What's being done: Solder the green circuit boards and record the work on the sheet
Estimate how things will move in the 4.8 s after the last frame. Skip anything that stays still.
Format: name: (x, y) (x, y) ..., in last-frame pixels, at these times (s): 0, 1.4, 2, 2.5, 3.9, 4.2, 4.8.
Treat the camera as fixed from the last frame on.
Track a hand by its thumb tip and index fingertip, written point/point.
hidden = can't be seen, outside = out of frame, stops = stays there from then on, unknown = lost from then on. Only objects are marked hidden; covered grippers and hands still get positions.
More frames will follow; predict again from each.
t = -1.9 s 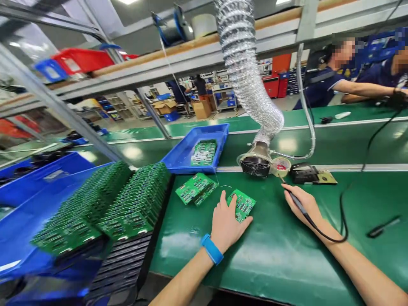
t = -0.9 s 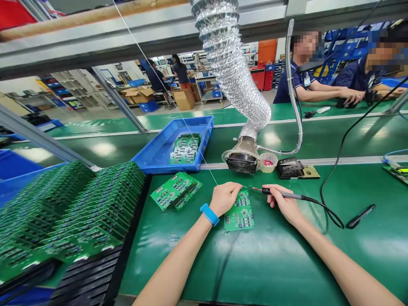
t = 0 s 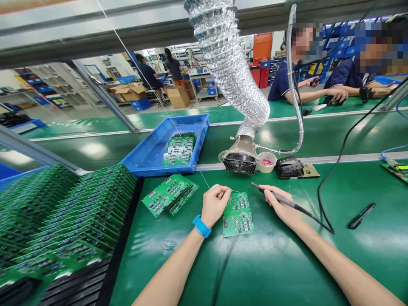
soldering iron: (278, 197) (277, 196) (278, 195) (278, 207) (276, 214) stops
thin solder wire: (164, 106) (169, 115) (167, 115) (168, 115) stops
left hand: (230, 189)/(231, 194) (235, 193)/(236, 197) (233, 192)/(234, 197) (235, 197)/(234, 202) (236, 201)/(235, 206) (238, 202)/(237, 208) (234, 201)/(234, 205)
right hand: (265, 191)/(258, 190) (267, 189)/(259, 192) (267, 189)/(259, 193) (266, 198)/(257, 199) (261, 205)/(252, 207) stops

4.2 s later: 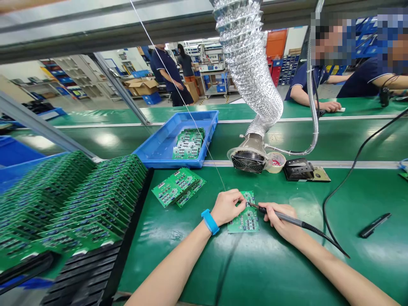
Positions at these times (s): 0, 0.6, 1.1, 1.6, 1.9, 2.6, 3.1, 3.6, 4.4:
soldering iron: (282, 216) (285, 216) (284, 218) (284, 218) (290, 214) (296, 222) (295, 222) (296, 220) (297, 219)
thin solder wire: (185, 106) (183, 105) (187, 104) (157, 130) (177, 108) (184, 112) (185, 113) (185, 114) (181, 114)
left hand: (244, 200)/(243, 206) (241, 199)/(241, 203) (244, 203)/(244, 207) (223, 182)/(219, 187) (242, 198)/(234, 205) (245, 208)/(242, 215) (247, 209)/(243, 217) (248, 212)/(244, 219) (244, 201)/(241, 207)
right hand: (267, 206)/(258, 207) (271, 206)/(260, 208) (269, 208)/(258, 210) (269, 207)/(258, 209) (276, 202)/(265, 204) (280, 210)/(271, 215) stops

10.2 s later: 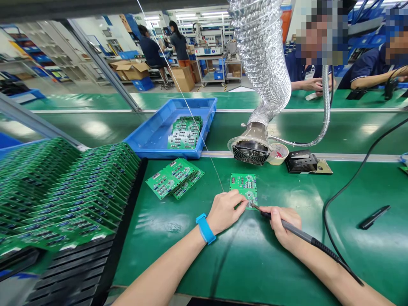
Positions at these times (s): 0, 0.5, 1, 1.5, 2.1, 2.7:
soldering iron: (288, 226) (289, 227) (290, 236) (292, 228) (300, 205) (296, 203)
green circuit board: (243, 192) (243, 192) (243, 192) (243, 192) (246, 192) (233, 199)
thin solder wire: (186, 102) (187, 105) (178, 100) (160, 88) (183, 73) (183, 73)
left hand: (246, 201)/(245, 205) (246, 204)/(246, 208) (240, 194)/(241, 198) (228, 182)/(231, 185) (246, 217)/(250, 171) (233, 225)/(233, 177)
right hand: (273, 209)/(260, 211) (274, 211)/(261, 213) (271, 216)/(259, 218) (278, 212)/(264, 213) (290, 190)/(278, 184) (286, 190)/(275, 186)

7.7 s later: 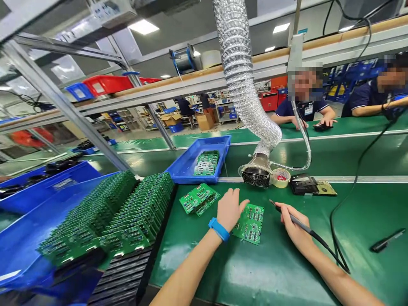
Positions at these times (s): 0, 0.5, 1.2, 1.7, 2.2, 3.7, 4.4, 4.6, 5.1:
soldering iron: (293, 218) (292, 218) (291, 220) (290, 221) (292, 221) (283, 229) stops
thin solder wire: (214, 128) (207, 133) (210, 131) (211, 132) (212, 133) (211, 145) (212, 147) stops
left hand: (247, 201)/(239, 190) (237, 188)/(236, 191) (253, 205)/(254, 209) (255, 208)/(255, 212) (257, 210)/(256, 215) (250, 212)/(250, 217) (252, 215)/(251, 219) (249, 213)/(251, 217) (250, 217)/(250, 220)
right hand: (283, 206)/(276, 205) (283, 206)/(274, 207) (279, 209)/(270, 214) (277, 209)/(269, 215) (278, 209)/(270, 216) (270, 216)/(262, 220) stops

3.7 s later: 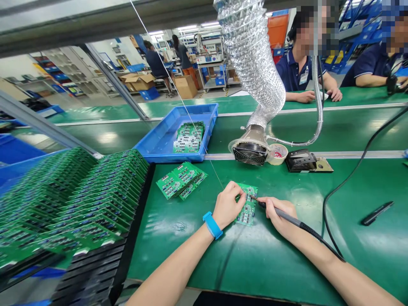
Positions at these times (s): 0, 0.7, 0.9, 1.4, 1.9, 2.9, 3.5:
soldering iron: (282, 213) (282, 215) (282, 215) (283, 217) (283, 217) (300, 200) (293, 193)
green circuit board: (243, 204) (243, 204) (243, 204) (243, 204) (243, 204) (248, 192) (249, 185)
thin solder wire: (184, 104) (186, 107) (186, 107) (187, 109) (179, 109) (189, 69) (185, 70)
left hand: (243, 194)/(244, 199) (245, 197)/(245, 202) (242, 195)/(244, 200) (243, 199)/(243, 203) (236, 186)/(233, 192) (252, 211)/(248, 200) (249, 184)/(249, 191)
right hand: (267, 200)/(257, 203) (267, 202)/(257, 205) (267, 202)/(257, 205) (268, 203)/(257, 207) (267, 204)/(257, 207) (288, 187)/(276, 194) (284, 182)/(272, 187)

